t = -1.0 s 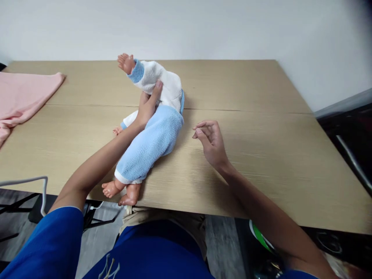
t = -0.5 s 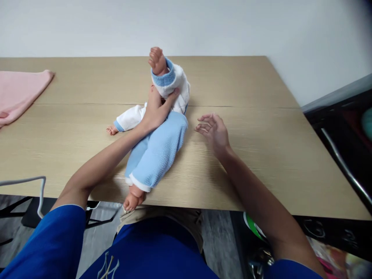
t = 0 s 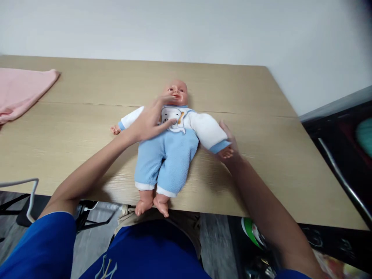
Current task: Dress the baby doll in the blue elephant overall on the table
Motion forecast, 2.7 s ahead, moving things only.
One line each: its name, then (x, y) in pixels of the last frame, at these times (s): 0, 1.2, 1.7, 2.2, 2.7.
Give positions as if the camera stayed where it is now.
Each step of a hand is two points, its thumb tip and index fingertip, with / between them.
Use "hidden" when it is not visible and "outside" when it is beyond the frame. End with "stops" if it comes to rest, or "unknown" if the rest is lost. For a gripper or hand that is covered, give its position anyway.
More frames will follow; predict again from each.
baby doll in white top: (173, 129) (189, 167) outside (154, 244) (151, 252)
blue elephant overall: (167, 151) (192, 197) outside (181, 231) (185, 244)
left hand: (176, 122)/(176, 102) (172, 191)/(152, 145) unknown

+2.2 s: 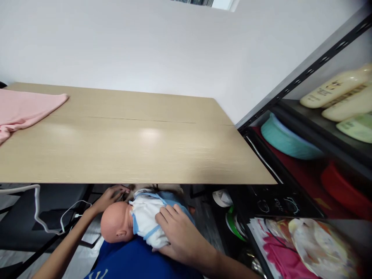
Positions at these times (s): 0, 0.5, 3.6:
blue elephant overall: (170, 203) (173, 208) (178, 217)
left hand: (127, 190)/(128, 192) (152, 247)/(157, 221) (140, 203)/(142, 201)
right hand: (150, 254)/(156, 226) (151, 240)/(156, 242) (188, 212)/(189, 214)

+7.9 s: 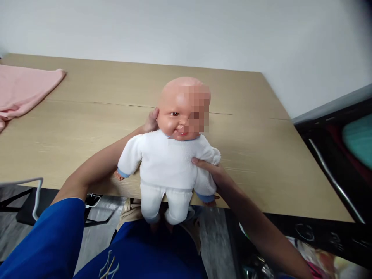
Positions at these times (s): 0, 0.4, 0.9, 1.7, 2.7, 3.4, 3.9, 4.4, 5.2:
baby doll in white top: (171, 167) (169, 146) (172, 130) (172, 124) stops
left hand: (156, 98)/(171, 106) (157, 89)/(170, 93) (163, 84)/(174, 84) (168, 83)/(179, 85) (169, 84)/(179, 87) (171, 84)/(179, 94) (171, 83)/(179, 95) (166, 85)/(166, 87) (179, 220)/(179, 214)
right hand: (189, 158)/(188, 147) (187, 138)/(185, 136) (193, 138)/(202, 121) (200, 141)/(214, 117) (218, 133)/(217, 134) (216, 135)/(213, 133) (215, 134)/(214, 135) (213, 133)/(212, 135) (209, 220)/(206, 217)

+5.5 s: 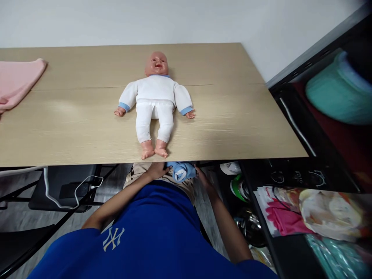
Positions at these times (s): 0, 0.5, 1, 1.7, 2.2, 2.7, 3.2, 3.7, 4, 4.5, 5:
blue elephant overall: (181, 170) (180, 177) (165, 172) (158, 170) (154, 170) (154, 172) (153, 168) (153, 158) (154, 155) (158, 153) (158, 153)
left hand: (174, 168)/(169, 155) (159, 189)/(159, 181) (167, 189)/(174, 157) (155, 174)/(150, 160) (147, 177)/(140, 166) (134, 191)/(139, 176) (142, 162)/(145, 163) (143, 156)/(144, 150) (141, 150)/(140, 154) (149, 155)/(148, 144) (148, 155)/(146, 144)
right hand: (190, 163)/(189, 165) (197, 176)/(197, 173) (181, 175)/(170, 181) (167, 159)/(177, 153) (158, 164)/(148, 153) (155, 159)/(151, 154) (158, 183)/(149, 169) (150, 154)/(150, 143) (153, 148)/(152, 145) (158, 153)/(154, 142) (159, 153)/(154, 143)

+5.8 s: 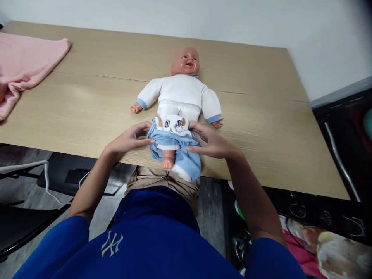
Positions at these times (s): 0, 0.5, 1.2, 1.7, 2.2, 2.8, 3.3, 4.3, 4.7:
blue elephant overall: (176, 145) (178, 153) (189, 146) (192, 149) (192, 147) (196, 148) (191, 151) (188, 158) (188, 156)
left hand: (156, 144)/(154, 136) (177, 141)/(176, 127) (180, 150)/(182, 141) (173, 154)/(179, 147) (194, 144)/(192, 146) (204, 148)/(206, 142) (209, 156)/(202, 152) (186, 156)/(195, 140) (189, 153)/(193, 137)
right hand: (183, 149)/(180, 132) (187, 153)/(191, 143) (205, 129)/(192, 133) (210, 148)/(200, 149) (207, 163)/(196, 155) (207, 144)/(205, 143) (202, 147)/(201, 146) (195, 160)/(201, 151) (198, 160)/(204, 148)

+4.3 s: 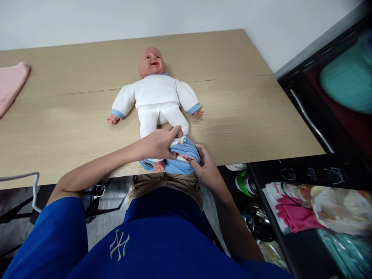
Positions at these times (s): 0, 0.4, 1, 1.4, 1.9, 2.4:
blue elephant overall: (178, 157) (177, 155) (175, 148) (174, 145) (176, 144) (172, 142)
left hand: (175, 156)/(179, 138) (177, 152)/(177, 135) (176, 152)/(173, 143) (175, 148)/(170, 145) (186, 144)/(174, 137) (158, 136)/(152, 132)
right hand: (185, 157)/(188, 147) (188, 156)/(191, 143) (189, 148)/(192, 139) (188, 145)/(189, 142) (199, 135)/(197, 136) (186, 123)/(191, 121)

